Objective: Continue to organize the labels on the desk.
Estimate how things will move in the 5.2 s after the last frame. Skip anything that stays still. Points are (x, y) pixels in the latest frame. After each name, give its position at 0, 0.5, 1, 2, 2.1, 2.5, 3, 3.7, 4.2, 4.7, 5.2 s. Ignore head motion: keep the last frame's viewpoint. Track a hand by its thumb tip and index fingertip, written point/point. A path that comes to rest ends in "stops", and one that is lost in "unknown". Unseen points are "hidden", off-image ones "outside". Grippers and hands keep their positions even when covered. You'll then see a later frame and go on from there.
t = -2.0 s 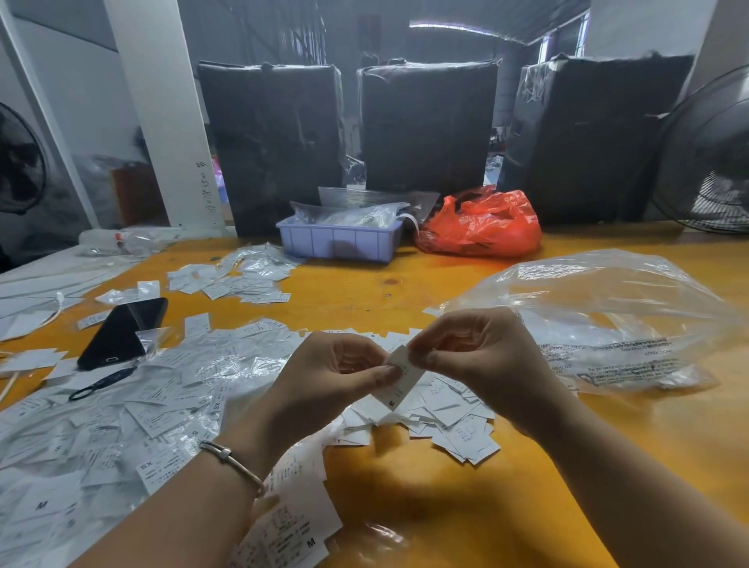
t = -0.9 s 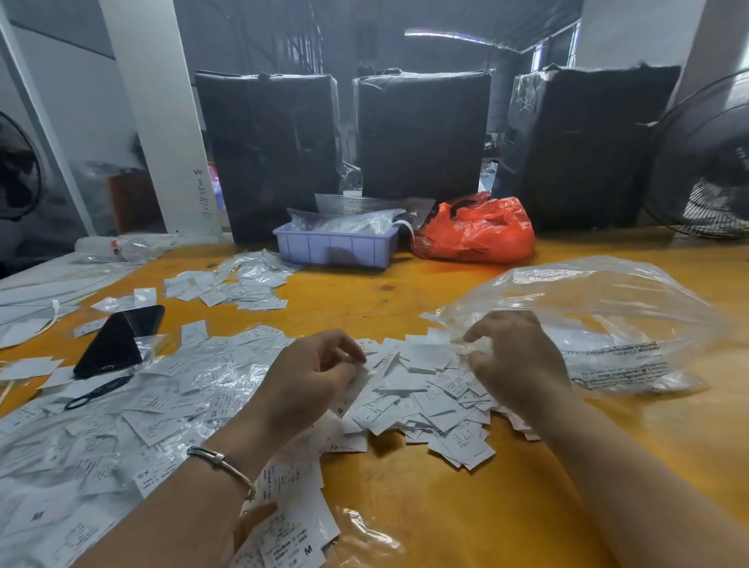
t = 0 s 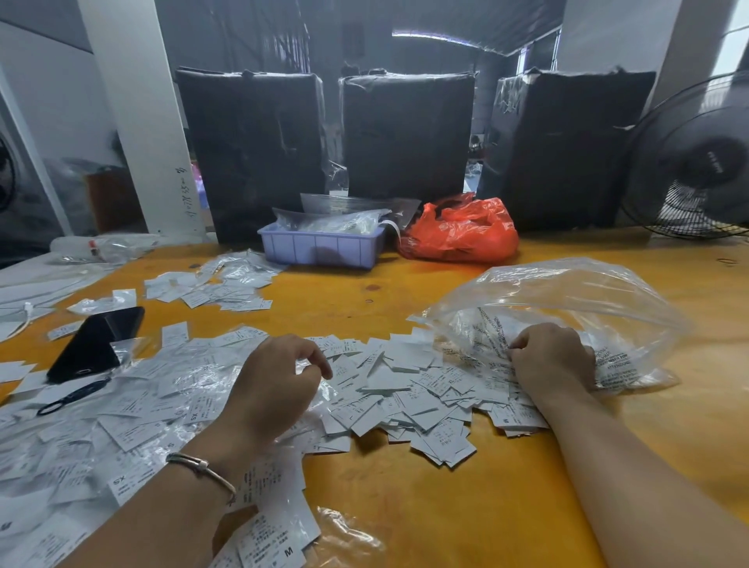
white printed label: hidden hidden hidden hidden (390, 409) (386, 352) (402, 311) (383, 338) (389, 344) (404, 304) (383, 329)
small clear plastic sleeve: hidden hidden hidden (326, 335) (327, 333) (342, 362) (363, 361) (365, 375) (366, 379) (370, 367) (371, 371)
left hand: (309, 368)/(332, 378) (318, 370)/(342, 381) (322, 372)/(344, 381) (343, 344)/(332, 351) (340, 342)/(331, 347) (344, 358)/(345, 345) (365, 368)/(358, 359) (373, 373)/(365, 363) stops
right hand: (523, 345)/(513, 350) (532, 346)/(522, 339) (515, 317)/(527, 320) (375, 421)/(365, 390) (368, 427)/(358, 406) (407, 348)/(408, 347) (417, 317)/(419, 303) (403, 337)/(404, 330) (412, 340)/(406, 333) (423, 307)/(436, 252) (404, 329)/(407, 322)

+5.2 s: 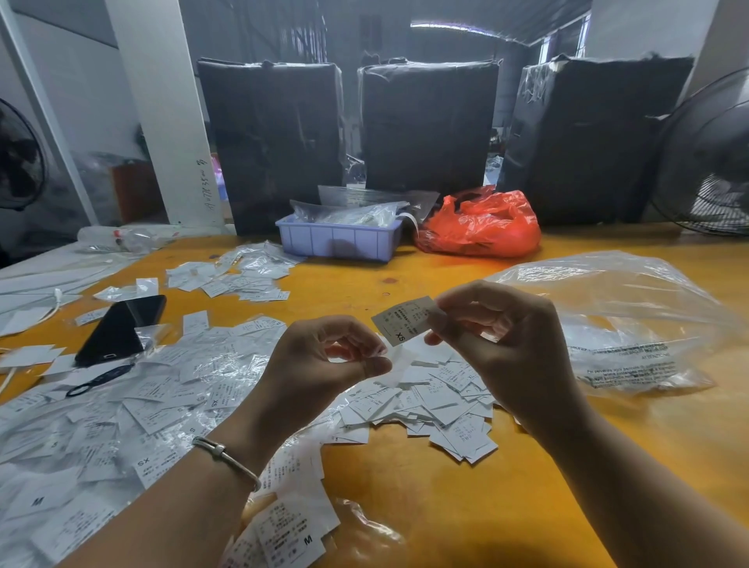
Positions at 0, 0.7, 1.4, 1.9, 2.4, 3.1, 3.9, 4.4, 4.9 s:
white printed label: (405, 320) (405, 315) (415, 323) (423, 312) (411, 330) (394, 354) (384, 381) (384, 382) hidden
small clear plastic sleeve: (391, 363) (394, 363) (389, 358) (390, 354) (386, 358) (387, 365) (384, 378) (384, 378) (329, 392)
left hand: (393, 366)/(387, 355) (396, 368)/(390, 356) (393, 361)/(382, 352) (392, 357)/(381, 348) (391, 354)/(379, 348) (393, 367)/(390, 343) (396, 372)/(393, 341) (391, 373)/(397, 352) (315, 349)/(328, 358)
right hand: (426, 321)/(429, 313) (428, 315)/(430, 307) (438, 321)/(437, 315) (448, 310)/(449, 302) (434, 327)/(432, 319) (411, 344)/(401, 329) (407, 358)/(397, 359) (418, 366)/(407, 359) (517, 324)/(505, 318)

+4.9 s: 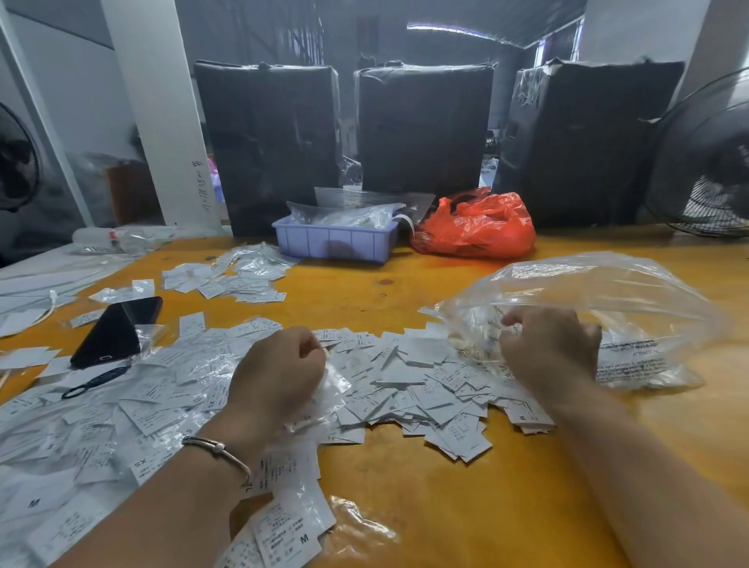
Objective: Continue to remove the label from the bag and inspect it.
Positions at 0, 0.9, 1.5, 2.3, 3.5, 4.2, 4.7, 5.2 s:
white printed label: hidden hidden hidden hidden hidden (391, 383) (424, 344) (417, 376)
small clear plastic sleeve: hidden hidden hidden hidden (364, 352) (354, 356) (367, 358) (382, 361)
left hand: (312, 350)/(325, 359) (333, 353)/(342, 340) (340, 356)/(349, 346) (340, 353)/(348, 343) (363, 348)/(355, 356) (344, 356)/(354, 341) (368, 351)/(367, 336) (381, 361)/(380, 360)
right hand: (512, 325)/(500, 319) (532, 341)/(531, 322) (531, 337)/(531, 337) (543, 294)/(558, 301) (426, 408)/(419, 376) (396, 371)/(392, 373) (431, 333)/(431, 309) (395, 347)/(393, 362)

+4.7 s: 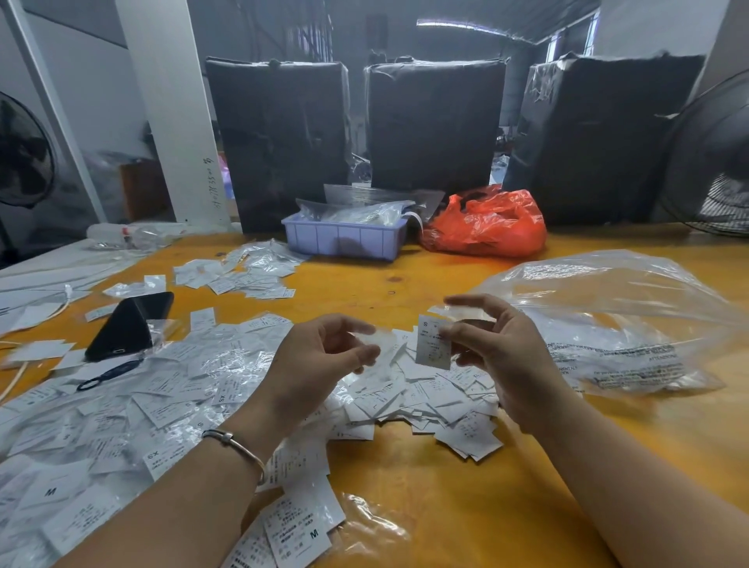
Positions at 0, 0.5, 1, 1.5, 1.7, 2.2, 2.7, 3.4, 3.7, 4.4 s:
white printed label: (434, 342) (428, 373) (432, 383) (418, 375) (421, 379) (468, 308) (411, 320) (419, 352) (410, 350) (418, 368)
small clear plastic sleeve: (377, 355) (393, 358) (393, 360) (387, 351) (394, 353) (391, 357) (392, 366) (394, 379) (398, 381) (408, 378)
left hand: (378, 348)/(377, 332) (391, 358)/(390, 357) (385, 350)/(395, 350) (387, 340)/(385, 345) (401, 351)/(389, 361) (394, 350)/(393, 347) (404, 366)/(398, 358) (406, 373)/(403, 370) (408, 380)/(409, 377) (407, 381)/(407, 381)
right hand: (442, 331)/(442, 306) (405, 344)/(404, 359) (407, 364)/(407, 370) (404, 352)/(397, 354) (401, 358)/(400, 363) (450, 320)/(455, 274) (416, 321)/(418, 317) (433, 340)/(422, 338) (425, 343)/(418, 340) (427, 367)/(412, 354)

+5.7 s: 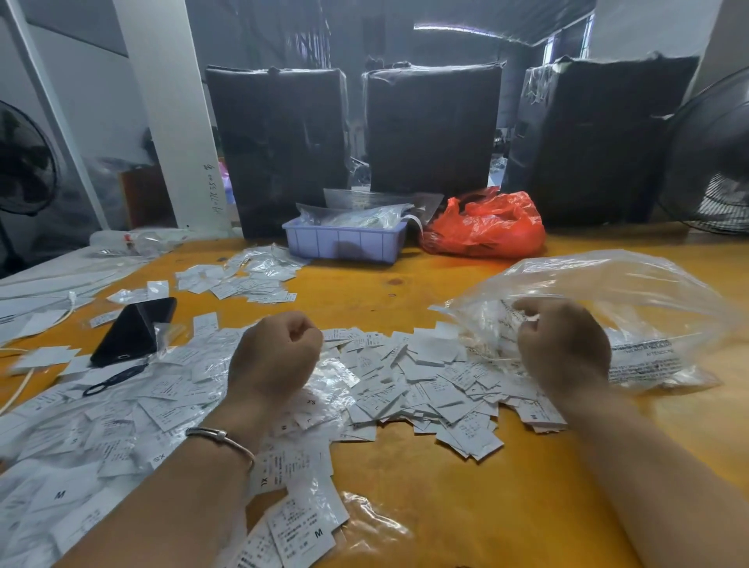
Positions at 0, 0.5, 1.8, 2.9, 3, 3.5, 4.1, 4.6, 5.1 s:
white printed label: hidden hidden hidden (434, 340) (430, 340) (406, 349) (434, 308) (432, 316) (423, 328)
small clear plastic sleeve: hidden hidden (409, 375) (383, 382) (385, 385) (390, 366) (392, 371) (392, 372) (386, 377)
left hand: (308, 331)/(319, 345) (290, 352)/(312, 345) (395, 378)/(402, 365) (375, 373)/(387, 351) (378, 376)/(388, 367) (384, 367)/(372, 349) (401, 373)/(398, 374) (400, 370)/(396, 368) (399, 366)/(395, 365)
right hand: (536, 322)/(520, 309) (548, 348)/(558, 331) (413, 345)/(418, 351) (452, 325)/(448, 329) (449, 328)/(453, 328) (405, 363)/(403, 364) (448, 316)/(447, 290) (450, 314)/(451, 274) (443, 325)/(436, 297)

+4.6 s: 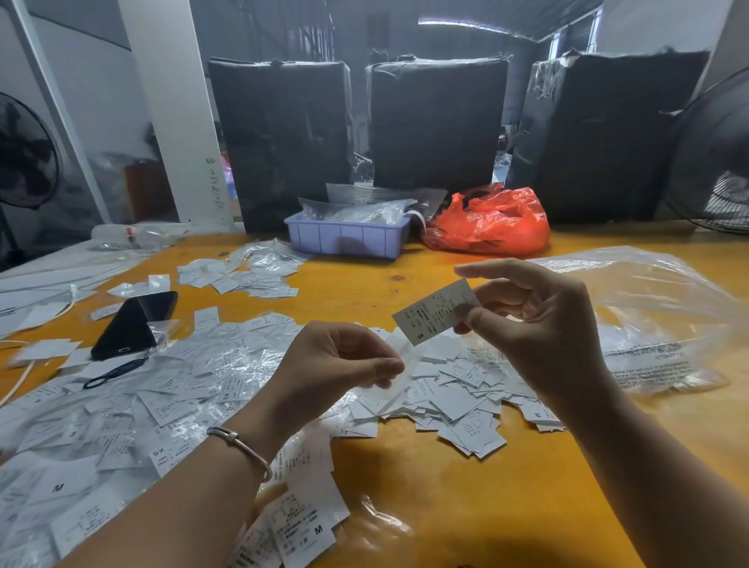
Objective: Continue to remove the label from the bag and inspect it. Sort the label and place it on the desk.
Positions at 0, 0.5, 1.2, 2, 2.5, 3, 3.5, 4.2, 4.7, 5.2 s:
white printed label: (435, 312) (426, 324) (405, 347) (348, 380) hidden hidden hidden hidden hidden hidden
white printed label: hidden hidden hidden hidden hidden hidden hidden hidden (463, 307) (428, 358)
small clear plastic sleeve: (394, 368) (388, 373) (390, 370) (348, 380) hidden hidden hidden hidden hidden hidden
small clear plastic sleeve: hidden hidden hidden hidden hidden hidden (412, 355) (390, 356) (386, 357) (399, 351)
left hand: (403, 366)/(399, 364) (402, 362)/(398, 361) (399, 356)/(401, 354) (355, 344)/(373, 339) (297, 349)/(322, 360) (324, 345)/(341, 353) (414, 375)/(410, 332) (385, 361)/(388, 344) (389, 353)/(390, 344) (394, 358)/(391, 352)
right hand: (454, 310)/(455, 269) (447, 321)/(440, 292) (428, 333)/(423, 315) (476, 336)/(460, 327) (554, 342)/(559, 326) (563, 310)/(562, 314) (418, 352)/(417, 355) (441, 385)/(458, 386) (475, 304)/(484, 303) (426, 334)/(415, 341)

